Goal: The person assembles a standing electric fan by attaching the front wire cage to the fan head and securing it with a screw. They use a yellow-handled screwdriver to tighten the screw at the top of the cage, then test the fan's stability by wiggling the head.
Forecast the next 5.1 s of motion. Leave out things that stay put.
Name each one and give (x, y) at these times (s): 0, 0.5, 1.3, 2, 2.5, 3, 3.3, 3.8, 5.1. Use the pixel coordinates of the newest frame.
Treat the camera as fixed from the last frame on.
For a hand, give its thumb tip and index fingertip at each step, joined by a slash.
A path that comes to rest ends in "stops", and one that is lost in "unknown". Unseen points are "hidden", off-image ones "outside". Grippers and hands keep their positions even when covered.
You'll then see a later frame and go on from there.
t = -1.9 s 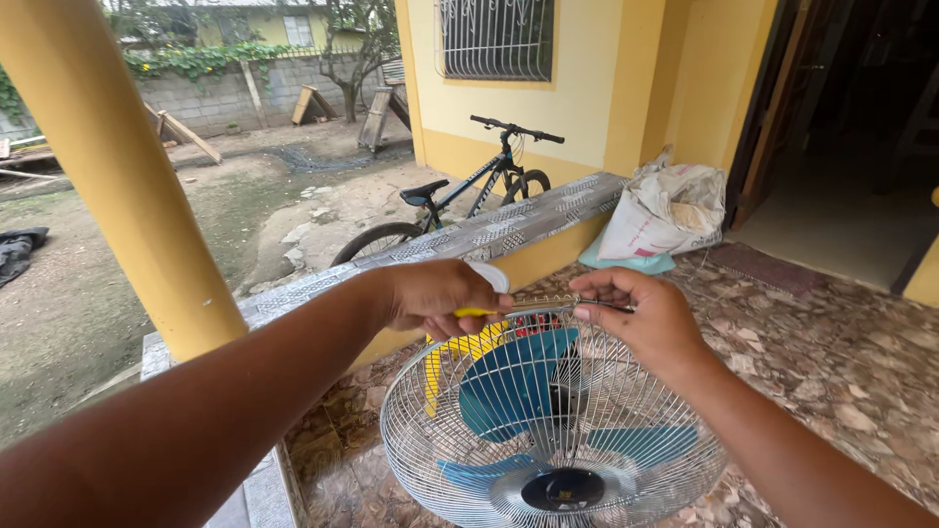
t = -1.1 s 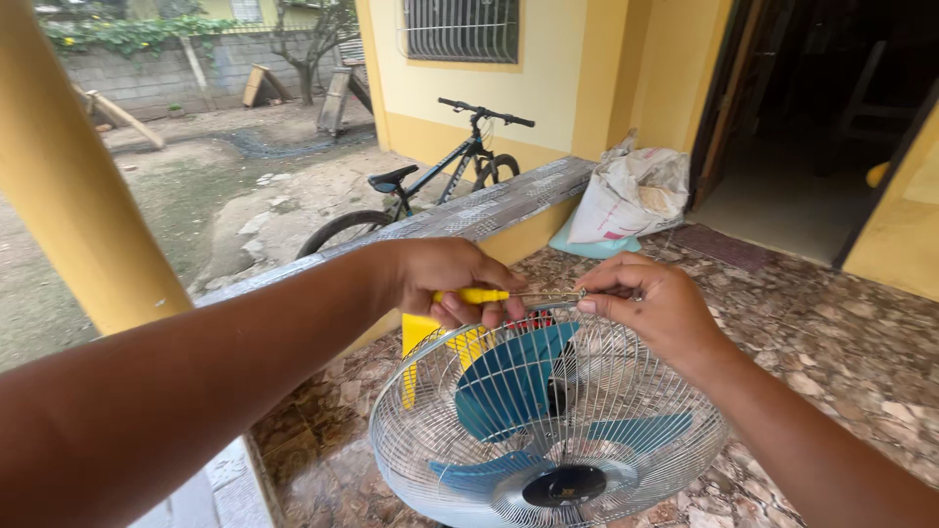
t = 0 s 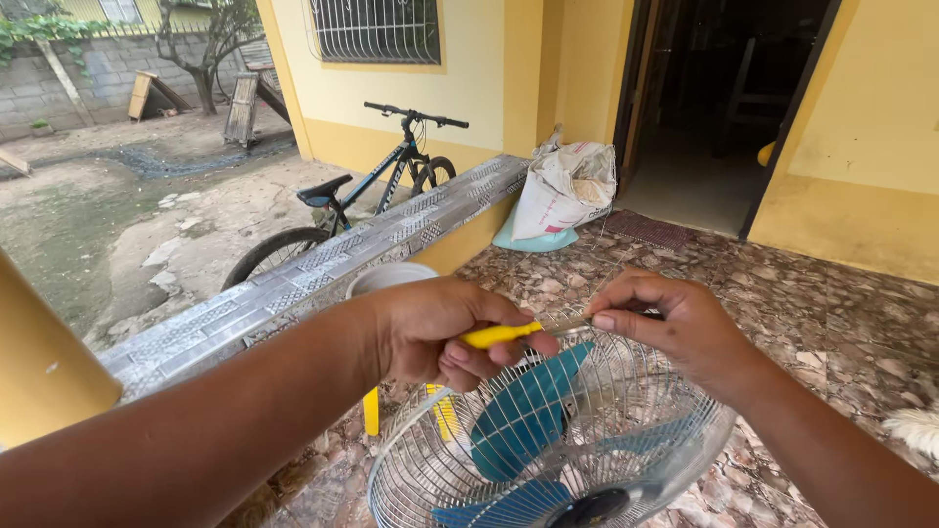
yellow-handled screwdriver: (522, 330) (526, 330) (533, 319) (505, 334) (533, 311) (524, 318) (536, 314) (503, 324) (521, 312)
left hand: (524, 317)/(543, 353) (537, 343)/(523, 332) (541, 329)/(516, 338) (519, 329)/(534, 355) (535, 322)/(526, 311) (536, 316)/(520, 340) (536, 318)/(514, 318) (514, 309)/(540, 337) (525, 317)/(505, 315)
right hand: (601, 323)/(589, 312) (612, 326)/(594, 296) (600, 331)/(585, 308) (629, 323)/(616, 300) (628, 322)/(618, 306) (622, 327)/(613, 309) (623, 327)/(616, 309) (618, 327)/(609, 307) (613, 320)/(605, 304)

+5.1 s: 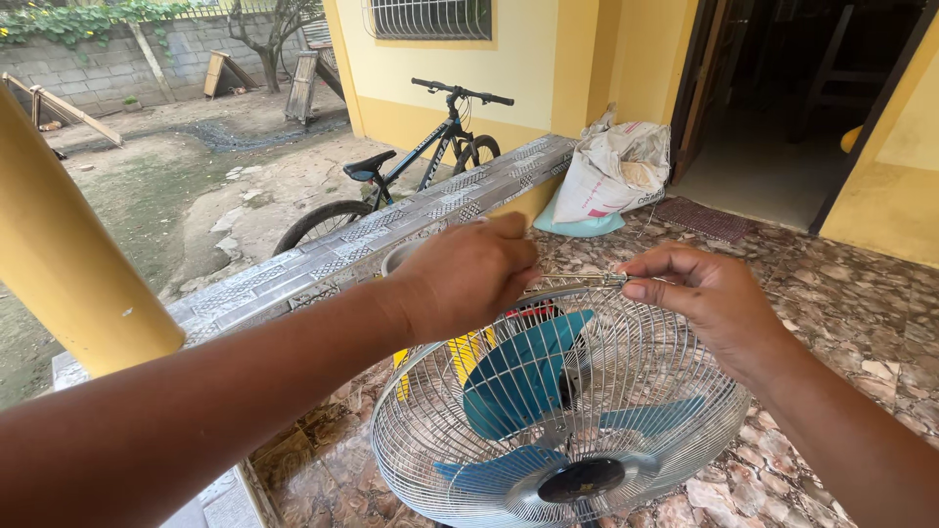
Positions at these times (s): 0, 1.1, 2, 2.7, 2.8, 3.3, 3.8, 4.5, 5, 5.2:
yellow-handled screwdriver: (531, 276) (529, 286) (499, 281) (468, 280) (468, 280) (472, 286) (491, 279) (494, 291) (501, 291) (500, 284)
left hand: (534, 280)/(516, 279) (538, 275)/(524, 315) (515, 296)/(501, 286) (486, 290)/(481, 284) (486, 291)/(480, 286) (505, 309)/(495, 292) (500, 284)/(497, 284) (504, 291)/(506, 290) (502, 295)/(487, 306) (509, 295)/(495, 285)
right hand: (628, 292)/(623, 277) (636, 296)/(623, 270) (677, 301)/(663, 287) (632, 279)/(624, 266) (618, 280)/(609, 268) (603, 283)/(600, 271) (618, 277)/(610, 268) (620, 279)/(613, 271) (610, 290)/(603, 273) (612, 287)/(606, 271)

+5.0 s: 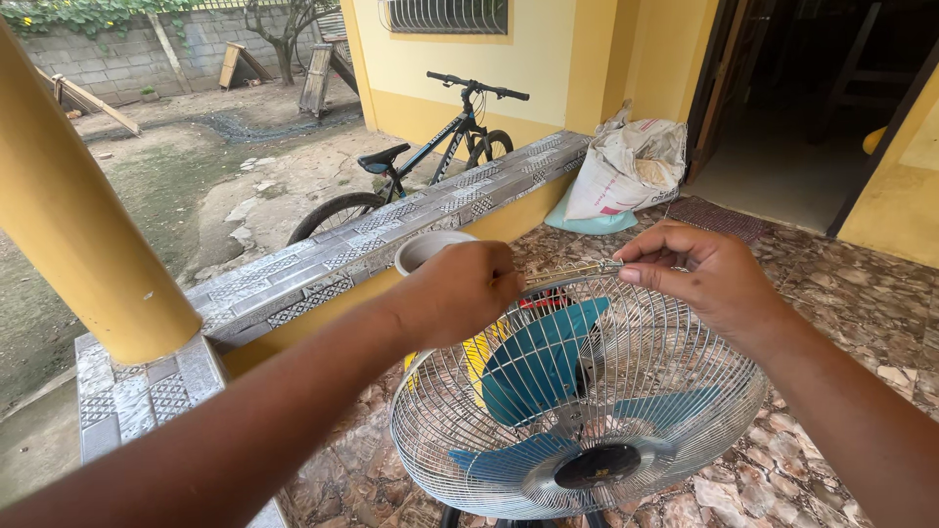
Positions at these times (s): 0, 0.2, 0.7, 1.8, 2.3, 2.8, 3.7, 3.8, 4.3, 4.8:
left hand: (521, 281)/(505, 292) (528, 281)/(515, 271) (544, 265)/(536, 295) (523, 261)/(503, 309) (533, 281)/(506, 272) (534, 258)/(515, 293) (519, 253)/(513, 297) (527, 259)/(508, 292) (547, 281)/(508, 288) (526, 269)/(529, 292)
right hand: (628, 280)/(621, 263) (630, 276)/(624, 260) (635, 276)/(628, 260) (596, 279)/(589, 265) (605, 279)/(600, 263) (602, 284)/(596, 255) (601, 286)/(593, 269) stops

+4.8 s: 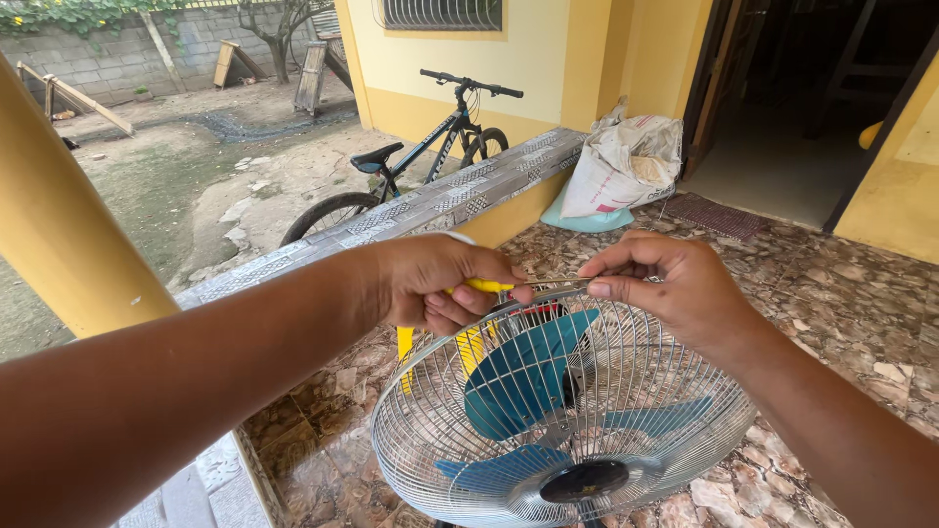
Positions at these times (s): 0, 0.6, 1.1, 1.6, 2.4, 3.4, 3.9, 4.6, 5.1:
yellow-handled screwdriver: (500, 286) (499, 271) (497, 277) (515, 282) (530, 278) (519, 272) (500, 275) (523, 272) (510, 275)
left hand: (518, 278)/(520, 302) (535, 244)/(503, 286) (515, 268)/(496, 297) (538, 294)/(503, 284) (536, 278)/(515, 295) (529, 270)/(506, 299) (531, 255)/(509, 300) (531, 283)/(495, 278) (535, 262)/(516, 303)
right hand: (593, 294)/(586, 275) (590, 295)/(585, 277) (592, 295)/(589, 270) (599, 297)/(588, 274) (597, 293)/(592, 271) (596, 287)/(585, 267) (594, 287)/(586, 268) (596, 290)/(588, 272) (627, 297)/(612, 260)

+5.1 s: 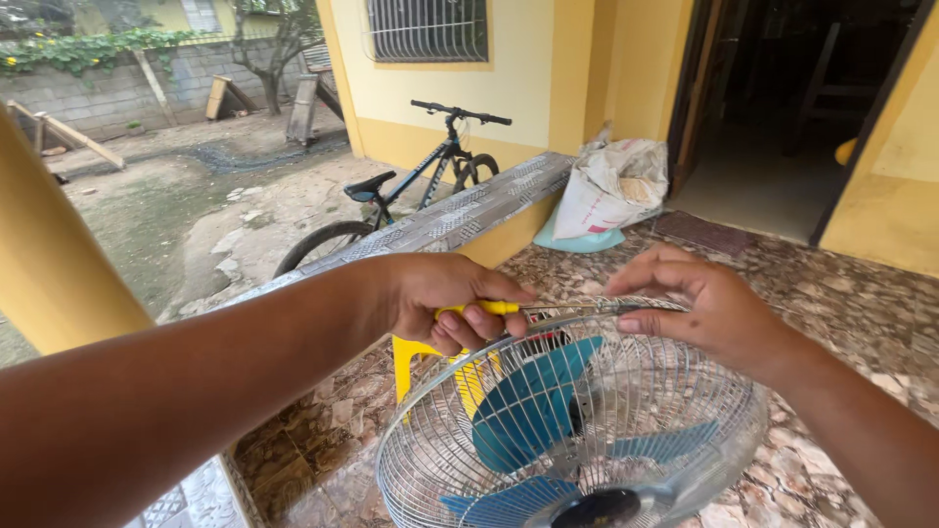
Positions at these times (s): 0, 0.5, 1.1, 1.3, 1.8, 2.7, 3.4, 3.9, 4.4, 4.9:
yellow-handled screwdriver: (506, 308) (532, 308) (507, 307) (530, 305) (516, 301) (519, 308) (523, 311) (527, 311) (528, 311) (501, 319)
left hand: (531, 295)/(513, 335) (542, 319)/(519, 331) (527, 293)/(525, 328) (540, 301)/(520, 329) (534, 308)/(513, 310) (506, 316)/(512, 337) (505, 328)/(514, 340) (516, 320)/(515, 344) (525, 322)/(517, 308) (509, 303)/(500, 349)
right hand: (622, 326)/(606, 290) (621, 315)/(611, 298) (622, 312)/(612, 298) (620, 313)/(613, 300) (608, 311)/(597, 288) (587, 319)/(578, 301) (588, 319)/(581, 298) (588, 320)/(577, 299) (589, 318)/(578, 296) (589, 306)/(579, 295)

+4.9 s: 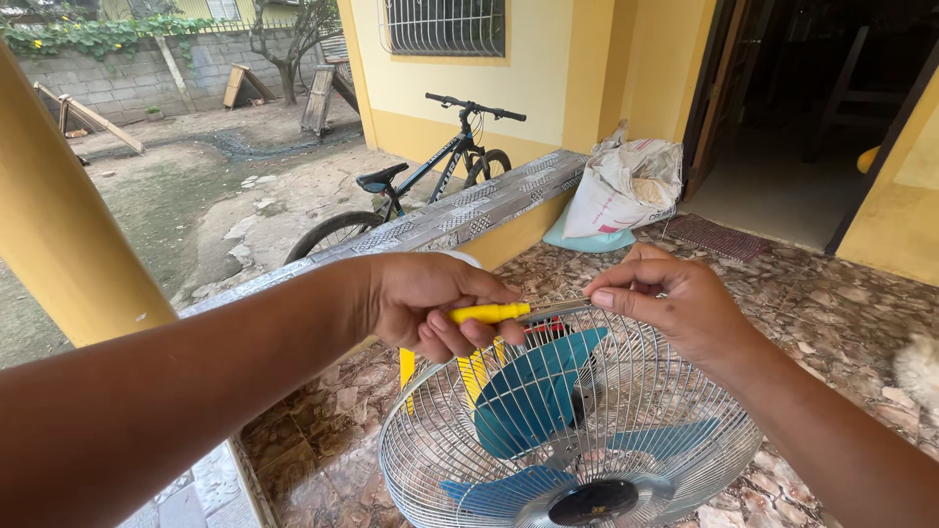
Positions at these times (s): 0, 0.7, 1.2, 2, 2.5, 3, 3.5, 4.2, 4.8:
yellow-handled screwdriver: (511, 311) (544, 294) (510, 296) (536, 299) (507, 297) (513, 308) (516, 300) (509, 302) (520, 295)
left hand: (520, 296)/(509, 341) (541, 304)/(519, 296) (532, 276)/(520, 324) (526, 308)/(508, 306) (529, 276)/(510, 322) (528, 296)/(516, 326) (533, 311)/(512, 308) (525, 287)/(516, 323) (538, 306)/(515, 298)

